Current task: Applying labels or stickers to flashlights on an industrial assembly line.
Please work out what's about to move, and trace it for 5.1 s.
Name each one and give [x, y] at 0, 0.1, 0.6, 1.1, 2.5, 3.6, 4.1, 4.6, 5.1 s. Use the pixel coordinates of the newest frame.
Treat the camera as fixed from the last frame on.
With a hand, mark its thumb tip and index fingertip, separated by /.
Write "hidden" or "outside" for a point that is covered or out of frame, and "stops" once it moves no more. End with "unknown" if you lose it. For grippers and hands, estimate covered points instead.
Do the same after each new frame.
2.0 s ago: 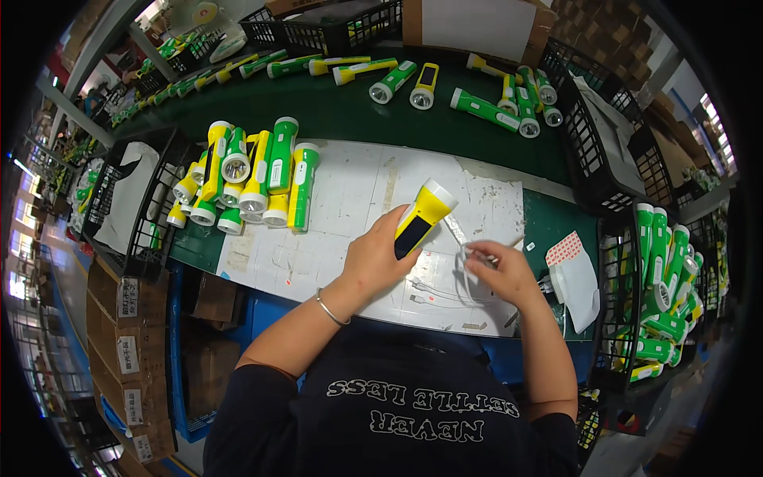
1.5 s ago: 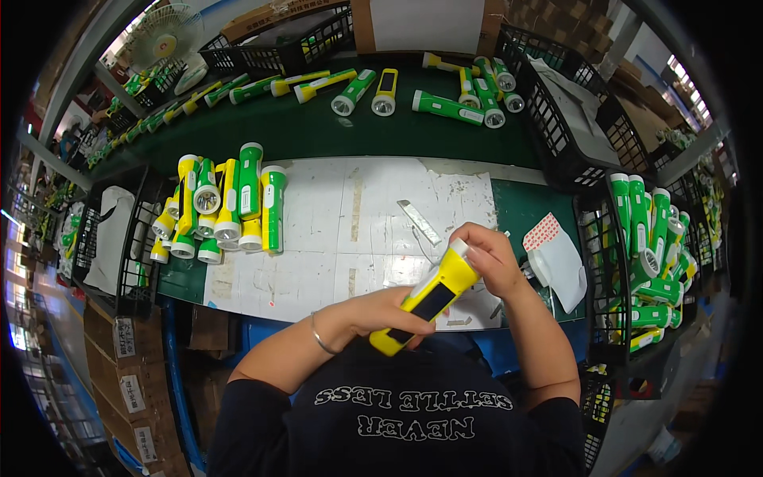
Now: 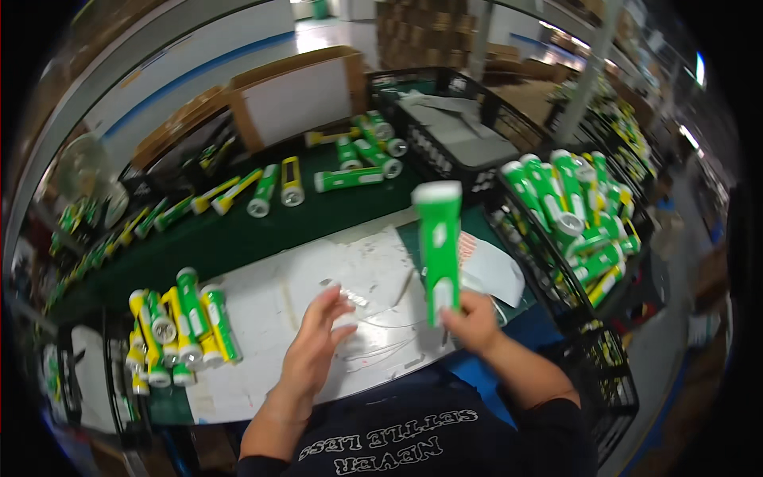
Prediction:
green and yellow flashlight: [440, 250] [537, 192] [597, 233] stops
green and yellow flashlight: [349, 179] [349, 179] [349, 179] [357, 179] [347, 335] [333, 331] [347, 328] [339, 341] [321, 323]
white multi-head charging cable: [384, 334] [384, 334] [384, 334] [384, 334] [413, 331] [382, 342] [370, 353] [370, 353] [390, 340]
left hand: [324, 341]/[345, 312] [361, 465]/[387, 441] outside [409, 455]/[433, 442] [333, 309]/[356, 312] [313, 310]/[337, 306] [360, 344]/[345, 320] [333, 374]/[323, 344] [336, 342]/[316, 321]
right hand: [441, 314]/[443, 310] [525, 251]/[527, 263] [596, 222]/[609, 233] [389, 188]/[387, 170] [373, 362]/[379, 364] [359, 386]/[376, 375] [367, 321]/[365, 294] [373, 338]/[354, 298] [356, 309]/[358, 304]

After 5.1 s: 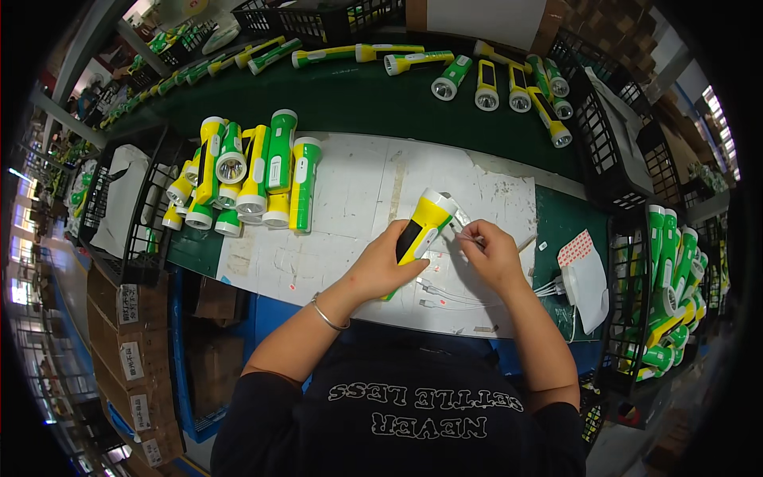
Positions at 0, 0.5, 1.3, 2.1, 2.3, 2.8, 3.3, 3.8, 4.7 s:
green and yellow flashlight: [420, 236] [440, 238] [628, 214] [693, 306] [696, 304] [696, 297] hidden hidden hidden
green and yellow flashlight: [548, 117] [548, 117] [548, 117] [548, 117] [548, 117] [548, 117] [548, 117] [548, 117] [444, 257]
green and yellow flashlight: hidden hidden [673, 253] [673, 253] [673, 253] [682, 246] [703, 255] [693, 246] hidden
white multi-head charging cable: [477, 292] [480, 295] [493, 296] stops
left hand: [426, 265]/[413, 231] [442, 269]/[433, 228] [443, 235]/[458, 200] [442, 237]/[455, 227] [448, 239]/[457, 229] [470, 242]/[475, 228] [440, 235]/[446, 223] [444, 236]/[453, 228] [441, 221]/[472, 235]
right hand: [460, 241]/[464, 237] [462, 257]/[462, 261] [594, 283]/[605, 273] [680, 316]/[676, 339] [684, 314]/[686, 334] [673, 258]/[689, 261] [688, 261]/[696, 272] [594, 138]/[600, 128] [493, 231]/[488, 195]

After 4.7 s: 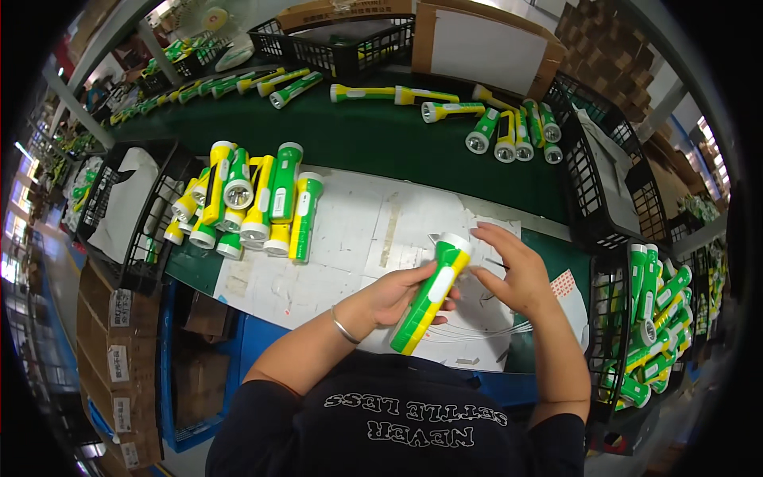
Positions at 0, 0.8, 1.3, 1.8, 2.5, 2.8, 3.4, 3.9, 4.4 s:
green and yellow flashlight: [432, 295] [407, 286] [423, 287] [416, 283] [428, 296] [416, 293] [409, 275] [428, 274] [433, 250]
white multi-head charging cable: [483, 332] [516, 334] [506, 333] [489, 337] [457, 338] [457, 338] [458, 331] [461, 327] [471, 334]
left hand: [429, 263]/[458, 277] [414, 265]/[431, 278] [424, 267]/[435, 274] [407, 265]/[431, 281] [420, 319]/[421, 289] [362, 315]/[371, 288] [415, 307]/[404, 269] [425, 305]/[422, 266] [455, 294]/[451, 249]
right hand: [476, 274]/[474, 242] [453, 323]/[458, 319] [429, 329]/[439, 331] [405, 352]/[430, 352] [451, 318]/[458, 273] [462, 325]/[466, 276] [438, 298]/[442, 294] [445, 296]/[447, 300] [451, 326]/[466, 302]

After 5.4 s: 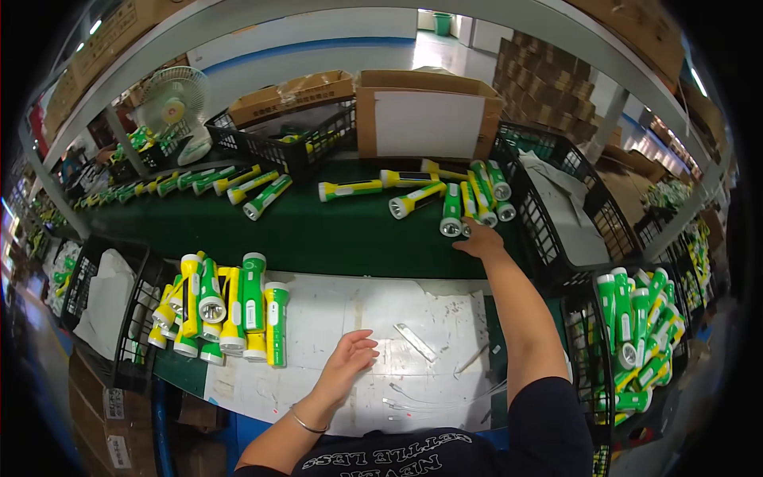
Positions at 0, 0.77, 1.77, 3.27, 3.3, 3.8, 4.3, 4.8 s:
green and yellow flashlight: [469, 206] [396, 380] [395, 385] [400, 387] [400, 387] [381, 373] [401, 364] [394, 351]
white multi-head charging cable: [439, 402] [439, 402] [482, 399] [433, 411] [433, 411] [433, 411] [440, 402] [442, 399]
left hand: [369, 353]/[370, 336] [398, 360]/[407, 351] [394, 357]/[406, 357] [394, 398]/[395, 371] [384, 398]/[386, 372] [385, 398]/[379, 369] [401, 391]/[388, 357] [393, 371]/[378, 343]
right hand: [454, 247]/[462, 220] [442, 366]/[439, 342] [419, 411]/[420, 410] [427, 395]/[425, 353] [430, 396]/[429, 353] [410, 381]/[417, 355] [423, 370]/[424, 369] [423, 378]/[424, 375]

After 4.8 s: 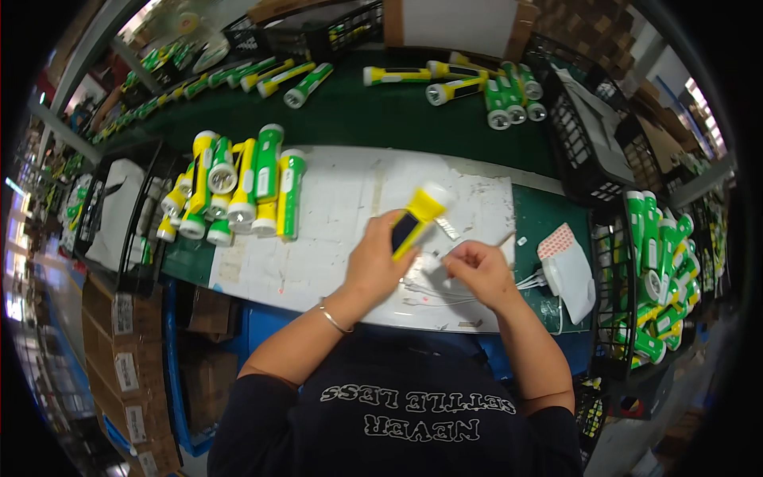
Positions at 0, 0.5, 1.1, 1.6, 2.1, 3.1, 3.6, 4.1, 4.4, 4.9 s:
green and yellow flashlight: [415, 222] [659, 223] hidden hidden hidden hidden hidden hidden hidden hidden
green and yellow flashlight: [495, 104] [495, 104] [495, 104] [486, 106] [461, 274] [411, 249] [397, 247] [414, 253] [404, 265] [402, 268]
white multi-head charging cable: [463, 286] [461, 288] [461, 288] [461, 288] [461, 288] [514, 282] [484, 293] [449, 297] stops
left hand: [412, 250]/[397, 215] [380, 455]/[394, 463] [432, 428]/[454, 429] [444, 391]/[474, 387] [445, 259]/[464, 237] [415, 224]/[425, 234] [381, 210]/[412, 225] [420, 270]/[413, 247] [363, 288]/[369, 260] [378, 293]/[383, 261]
right hand: [443, 261]/[444, 259] [633, 252]/[643, 264] [550, 160]/[563, 147] [488, 137]/[500, 118] [519, 267]/[491, 225] [435, 279]/[445, 279] [400, 326]/[424, 323] [445, 250]/[453, 226] [454, 283]/[450, 236] [443, 288]/[439, 241]

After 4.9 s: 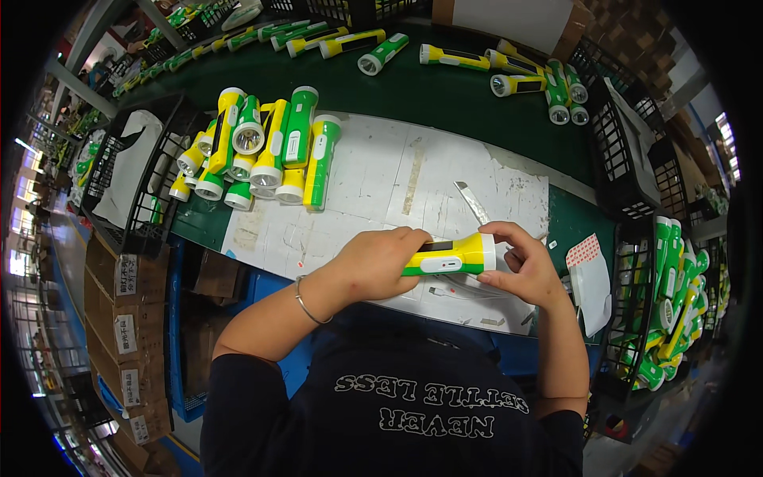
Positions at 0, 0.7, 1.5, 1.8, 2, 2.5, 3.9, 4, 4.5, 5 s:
green and yellow flashlight: [446, 258] [439, 224] [443, 203] [621, 154] [651, 148] hidden hidden hidden hidden hidden
green and yellow flashlight: [554, 98] [554, 98] [554, 98] [554, 98] [554, 98] [558, 103] [441, 237] [442, 237] [448, 236] [431, 231]
white multi-head charging cable: [483, 295] [484, 286] [490, 288] [493, 288] [493, 288] [493, 288] [493, 288] [493, 288] [548, 291] [503, 293]
left hand: [411, 278]/[420, 244] [441, 259]/[430, 224] [450, 232]/[438, 193] [449, 202]/[455, 174] [440, 203]/[453, 185] [437, 200]/[447, 190] [447, 206]/[462, 218] [447, 206]/[460, 218] [454, 209]/[463, 216] [425, 186]/[446, 193]
right hand: [482, 283]/[484, 234] [467, 249]/[468, 247] [468, 272]/[471, 258] [580, 201]/[588, 189] [637, 160]/[649, 178] [551, 131]/[560, 112] [496, 255]/[495, 234] [489, 264]/[490, 246] [476, 268]/[479, 266] [432, 345]/[445, 339]

